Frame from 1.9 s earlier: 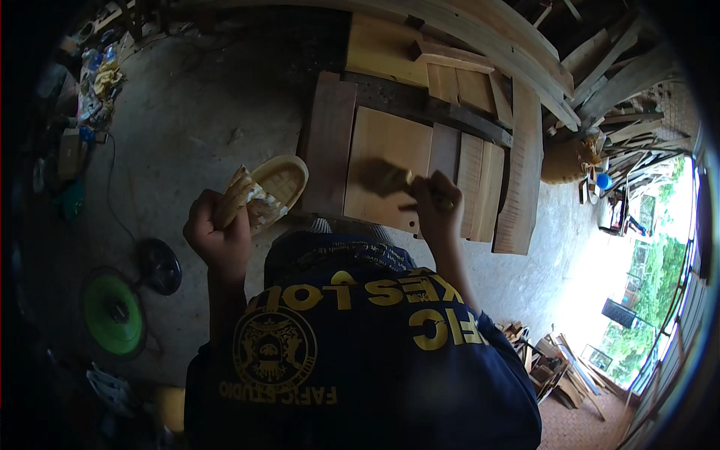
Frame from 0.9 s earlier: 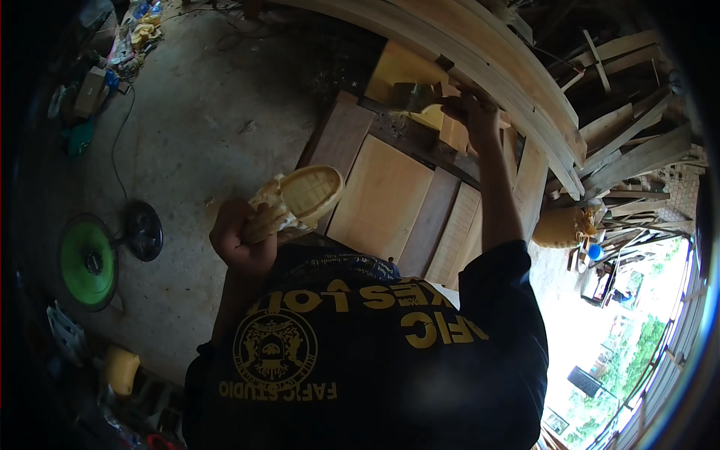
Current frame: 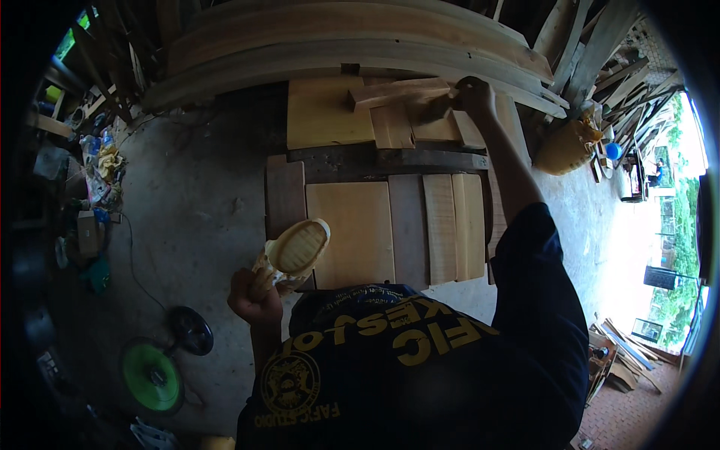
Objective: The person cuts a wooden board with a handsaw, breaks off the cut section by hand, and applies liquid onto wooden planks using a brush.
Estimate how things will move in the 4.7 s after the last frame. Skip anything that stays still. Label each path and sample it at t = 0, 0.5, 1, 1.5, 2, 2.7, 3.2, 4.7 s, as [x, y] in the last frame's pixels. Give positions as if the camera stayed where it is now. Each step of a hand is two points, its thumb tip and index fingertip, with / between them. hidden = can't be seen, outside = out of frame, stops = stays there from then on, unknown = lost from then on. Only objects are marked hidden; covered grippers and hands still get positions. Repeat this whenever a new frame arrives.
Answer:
cut-open yellowish plastic jug: [291, 254] [289, 256] [289, 251] [292, 254] [288, 262] [295, 269] [306, 261] [156, 280]
wide paintbrush: [441, 105] [416, 88] [354, 99] [291, 175] [333, 224] [347, 274] [382, 285] [182, 277]
short narrow wooden batten: [401, 92] [388, 78] stops
left hand: [264, 275]/[259, 283] [259, 282]/[254, 285] [256, 269]/[253, 277] [260, 291]/[233, 260] [329, 296]/[336, 292] [339, 319]/[333, 318] [285, 266]/[256, 237] [135, 270]/[135, 280]
right hand: [458, 86]/[455, 86] [441, 75]/[434, 71] [364, 95]/[357, 86] [319, 159]/[306, 144] [381, 206]/[367, 199] [381, 275]/[372, 267] [414, 288]/[407, 281] [187, 230]/[197, 226]

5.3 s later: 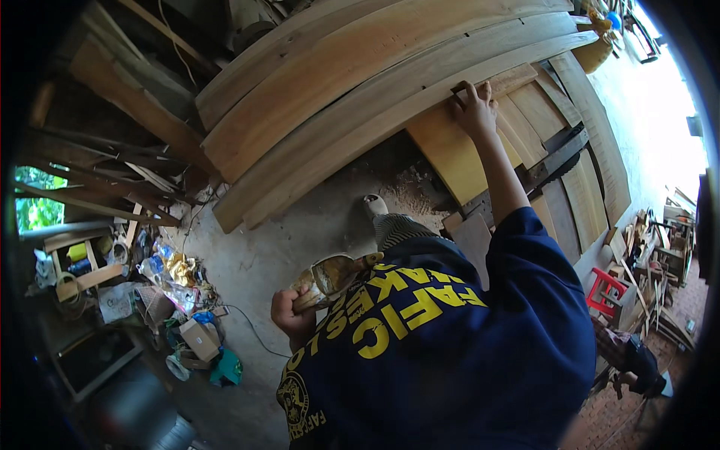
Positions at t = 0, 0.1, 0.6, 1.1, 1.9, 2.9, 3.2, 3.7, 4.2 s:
cut-open yellowish plastic jug: [324, 280] [323, 265] [312, 238] [325, 246] [324, 264] [327, 266] [323, 266] [320, 262] [321, 256]
wide paintbrush: [358, 264] [357, 249] [343, 227] [355, 237] [346, 249] [346, 252] [343, 252] [341, 243] [343, 238]
short narrow wooden batten: [497, 85] [497, 84] [513, 107] [501, 114] [284, 151] [343, 173] [337, 179] [466, 126] [460, 105]
left hand: [309, 289]/[298, 299] [318, 275]/[300, 286] [305, 240]/[297, 253] [314, 249]/[307, 261] [331, 273]/[321, 267] [334, 275]/[324, 274] [334, 273]/[323, 271] [319, 271]/[314, 271] [319, 270]/[312, 271]
right hand: [455, 99]/[465, 83] [454, 99]/[466, 84] [496, 141]/[509, 122] [520, 161]/[495, 141] [349, 208]/[354, 176] [384, 211]/[394, 192] [380, 208]/[389, 189] [446, 129]/[446, 140] [430, 116]/[444, 110]

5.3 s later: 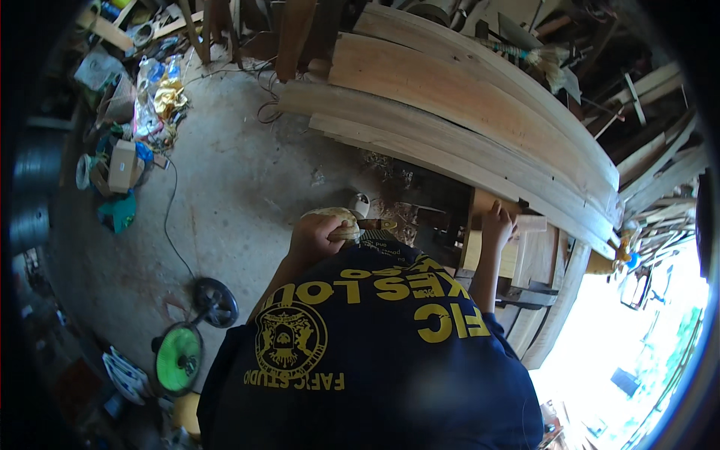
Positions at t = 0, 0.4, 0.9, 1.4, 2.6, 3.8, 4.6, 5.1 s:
cut-open yellowish plastic jug: [334, 223] [330, 228] [320, 232] [317, 238] [325, 231] [294, 230] [285, 247] [292, 239]
wide paintbrush: [367, 224] [367, 228] [357, 231] [354, 234] [364, 232] [369, 194] [319, 144] [421, 174]
short narrow wooden batten: [519, 223] [514, 236] [416, 168] [417, 168] [517, 234] stops
left hand: [346, 229]/[341, 225] [346, 238]/[339, 232] [339, 247]/[332, 243] [340, 252]/[330, 245] [348, 247]/[338, 239] [275, 232]/[270, 233] [279, 256]/[272, 254] [286, 243]/[278, 241]
right hand: [492, 202]/[495, 203] [501, 232]/[502, 224] [411, 219]/[436, 190] [412, 219]/[438, 190] [500, 230]/[508, 235] [388, 226]/[392, 235] [318, 177]/[319, 180] [396, 207]/[393, 208]

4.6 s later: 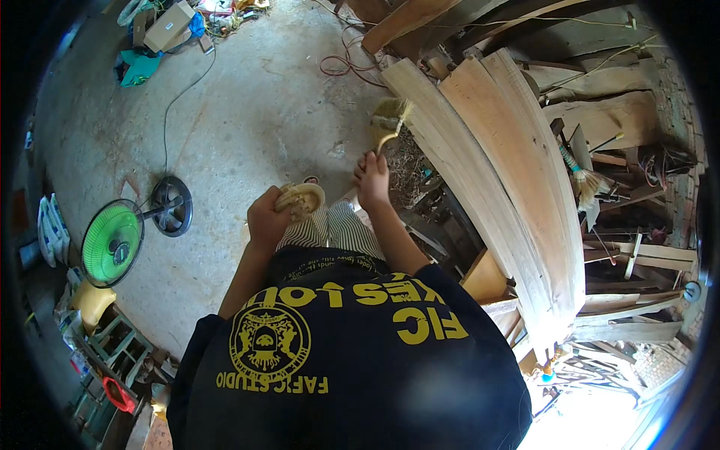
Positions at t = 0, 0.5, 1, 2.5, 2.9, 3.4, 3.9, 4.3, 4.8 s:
cut-open yellowish plastic jug: [300, 199] [313, 196] [303, 198] [323, 206] [330, 199] [336, 190] [336, 187] [370, 192] [373, 169]
wide paintbrush: [389, 127] [449, 208] [443, 216] hidden [460, 116] [454, 78] [534, 278] [513, 224] [532, 229]
left hand: [289, 205]/[284, 198] [305, 197]/[298, 190] [297, 203]/[290, 196] [328, 218]/[322, 200] [329, 214]/[325, 192] [335, 195]/[330, 180] [340, 187]/[331, 175] [367, 193]/[366, 178] [360, 177]/[359, 165]
right hand: [368, 154]/[367, 158] [410, 222]/[406, 221] [422, 229]/[416, 231] [521, 215]/[525, 216] [490, 116]/[471, 119] [460, 90]/[452, 92] [555, 281]/[547, 284] [492, 216]/[498, 208] [538, 249]/[530, 244]

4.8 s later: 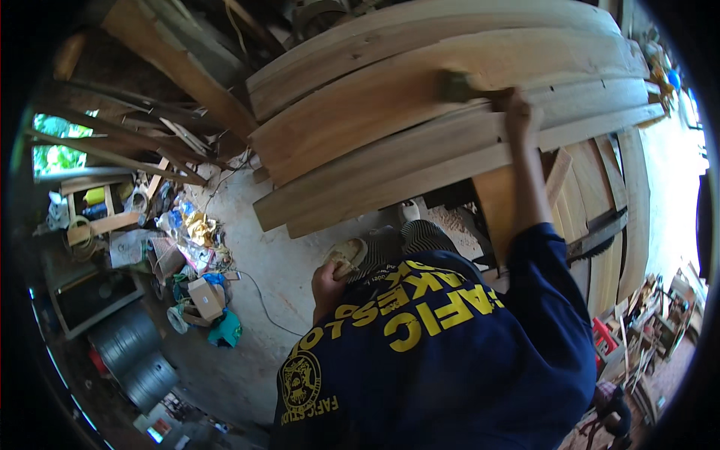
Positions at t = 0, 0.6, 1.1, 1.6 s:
cut-open yellowish plastic jug: [345, 256] [328, 255] [322, 290] [336, 241]
wide paintbrush: [470, 90] [272, 152] [490, 83] [351, 146]
left hand: [346, 271]/[337, 268] [330, 271]/[324, 270] [325, 283]/[321, 286] [338, 245]/[336, 247]
right hand: [499, 91]/[490, 98] [290, 151]/[295, 153] [474, 78]/[475, 73] [375, 148]/[372, 151]

